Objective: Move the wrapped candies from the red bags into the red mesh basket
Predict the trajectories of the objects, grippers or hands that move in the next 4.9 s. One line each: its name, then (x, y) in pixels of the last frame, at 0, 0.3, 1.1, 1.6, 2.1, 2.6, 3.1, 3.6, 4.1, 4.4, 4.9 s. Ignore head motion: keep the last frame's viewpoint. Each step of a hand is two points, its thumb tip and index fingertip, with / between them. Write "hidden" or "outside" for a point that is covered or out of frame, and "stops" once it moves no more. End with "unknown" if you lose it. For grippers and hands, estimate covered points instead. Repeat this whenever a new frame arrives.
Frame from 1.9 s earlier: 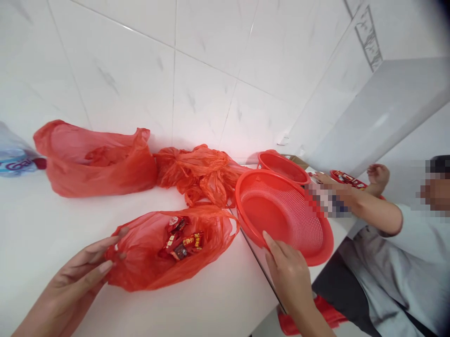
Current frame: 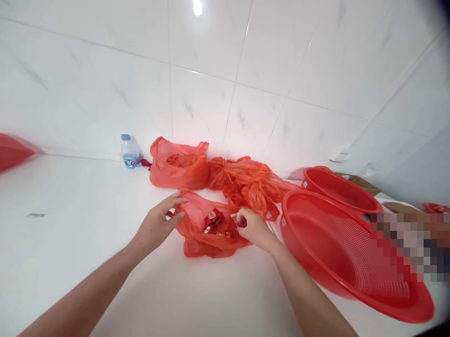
open red plastic bag: (213, 227) (220, 218) stops
dark red wrapped candy: hidden hidden hidden hidden hidden hidden hidden (212, 235) (213, 237) (220, 231) hidden
pink candy with green end: (240, 221) (227, 220) (232, 222) (225, 221) (220, 229) (217, 227) (214, 224) (206, 216) (204, 215) (205, 215) (209, 217)
left hand: (185, 212)/(189, 202) (203, 229)/(216, 222) (216, 235)/(221, 228) (219, 245)/(221, 231) (213, 234)/(218, 226) (214, 230)/(213, 237) (211, 227)/(213, 227) (205, 221)/(206, 219) (204, 218)/(204, 217) (205, 218)/(205, 217) (206, 222)/(208, 220)
right hand: (241, 229)/(239, 227) (232, 226)/(227, 221) (233, 221)/(227, 212) (232, 223)/(223, 215) (222, 233)/(218, 217) (225, 225)/(225, 233) (227, 223)/(224, 232) (220, 238)/(218, 243) (216, 242)/(210, 229) (224, 232)/(221, 222) (222, 227)/(217, 230)

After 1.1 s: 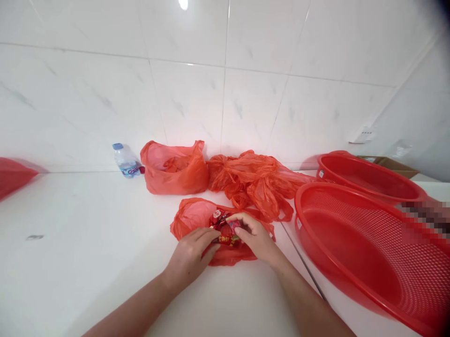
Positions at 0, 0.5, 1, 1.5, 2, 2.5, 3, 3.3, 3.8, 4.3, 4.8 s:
dark red wrapped candy: hidden hidden hidden hidden hidden (214, 246) (215, 248) (223, 240) hidden hidden hidden
pink candy with green end: (236, 229) (228, 228) (222, 238) (218, 237) (215, 234) (205, 225) (203, 224) (203, 224) (208, 226) (221, 244) (213, 233)
left hand: (218, 247)/(223, 238) (221, 260)/(223, 243) (214, 245)/(221, 235) (215, 241)/(214, 249) (212, 238)/(215, 237) (204, 231)/(205, 229) (202, 228)/(202, 226) (202, 228)/(204, 226) (204, 233)/(207, 230) (215, 252)/(222, 246) (206, 238)/(210, 234)
right hand: (237, 229)/(229, 218) (236, 230)/(226, 222) (225, 243)/(220, 224) (228, 234)/(229, 243) (229, 231)/(227, 242) (224, 248)/(223, 254) (220, 253)/(212, 238) (227, 242)/(224, 229) (225, 236)/(220, 239) (234, 227)/(229, 211) (235, 226)/(232, 222)

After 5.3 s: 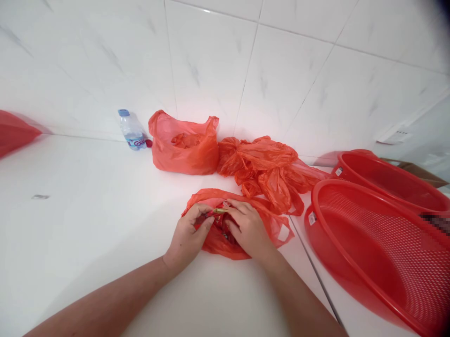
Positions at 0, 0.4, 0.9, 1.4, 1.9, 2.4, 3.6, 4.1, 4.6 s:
red and gold wrapped candies: (228, 226) (226, 220) (232, 224) (231, 228) (227, 231) (231, 228) (241, 218) (272, 224) (254, 224)
left hand: (212, 217)/(214, 213) (212, 216)/(215, 209) (211, 215)/(216, 210) (212, 215)/(216, 210) (213, 220)/(219, 215) (209, 219)/(213, 214) (219, 218)/(205, 219) (228, 217)/(216, 217) (216, 217)/(205, 221)
right hand: (231, 218)/(223, 208) (223, 227)/(220, 220) (234, 221)/(232, 218) (236, 214)/(230, 215) (232, 211)/(230, 213) (244, 215)/(251, 222) (228, 233)/(227, 220) (234, 226)/(238, 220) (249, 216)/(249, 214)

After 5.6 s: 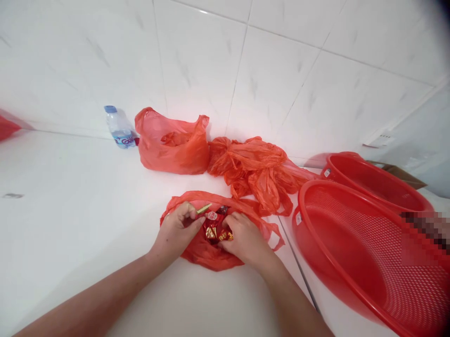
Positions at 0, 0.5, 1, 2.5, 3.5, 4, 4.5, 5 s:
pink candy with green end: (202, 211) (201, 210) hidden (201, 211) (202, 211) (201, 208) (206, 225) (209, 231)
right hand: (222, 240)/(223, 233) (235, 218)/(229, 217) (230, 218)/(221, 206) (235, 214)/(230, 216) (240, 230)/(240, 236) (240, 231)/(238, 237) (234, 221)/(234, 226) (231, 221)/(232, 226)

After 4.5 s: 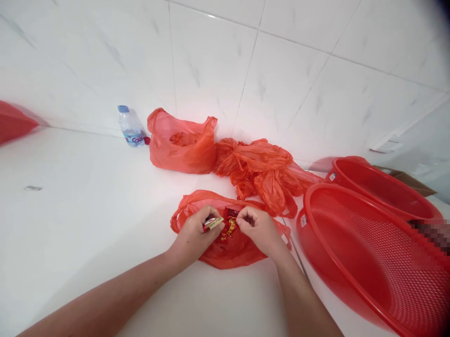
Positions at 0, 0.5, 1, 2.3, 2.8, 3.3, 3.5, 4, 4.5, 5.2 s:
red and gold wrapped candies: (229, 227) (229, 224) (227, 228) (226, 232) (226, 232) (226, 232) (226, 232) (224, 231) (216, 224) (223, 228)
pink candy with green end: (214, 223) (216, 229) (215, 228) (207, 213) (220, 221) (235, 217) (241, 210) hidden hidden hidden
left hand: (221, 224)/(218, 223) (227, 232)/(228, 231) (223, 232)/(226, 233) (214, 216)/(214, 220) (220, 227)/(219, 219) (215, 220)/(216, 214) (213, 220)/(221, 221) (209, 228)/(216, 205) (206, 226)/(215, 202) (211, 223)/(223, 212)
right hand: (240, 220)/(241, 225) (237, 220)/(239, 225) (231, 223)/(227, 227) (243, 215)/(234, 210) (226, 224)/(230, 234) (241, 212)/(244, 221) (246, 211)/(247, 214) (237, 217)/(228, 212) (225, 225)/(217, 215) (232, 217)/(228, 206)

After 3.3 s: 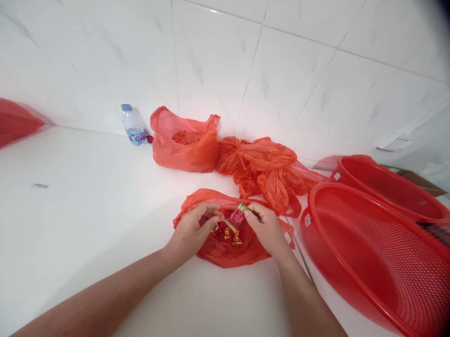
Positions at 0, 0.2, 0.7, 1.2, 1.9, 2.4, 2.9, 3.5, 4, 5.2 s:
open red plastic bag: (231, 228) (231, 228) (231, 228) (231, 228) (231, 228) (231, 228) (231, 228) (231, 228) (231, 228) (222, 241)
red and gold wrapped candies: (229, 232) (229, 232) (227, 229) (220, 222) (226, 227) (225, 226) (228, 228) (229, 229) (228, 232) (225, 236)
pink candy with green end: (238, 215) (244, 209) hidden hidden hidden hidden hidden hidden hidden hidden
left hand: (218, 218)/(219, 212) (216, 219)/(224, 219) (212, 227)/(219, 204) (208, 225)/(218, 200) (214, 222)/(226, 210) (213, 218)/(225, 214) (214, 219)/(225, 214) (217, 222)/(226, 222) (218, 222)/(227, 217) (173, 229)/(176, 211)
right hand: (245, 211)/(248, 220) (249, 209)/(250, 213) (240, 216)/(231, 210) (228, 223)/(220, 214) (235, 216)/(231, 205) (235, 232)/(232, 233) (240, 220)/(243, 232) (241, 217)/(233, 208) (239, 216)/(229, 211) (249, 281)/(242, 263)

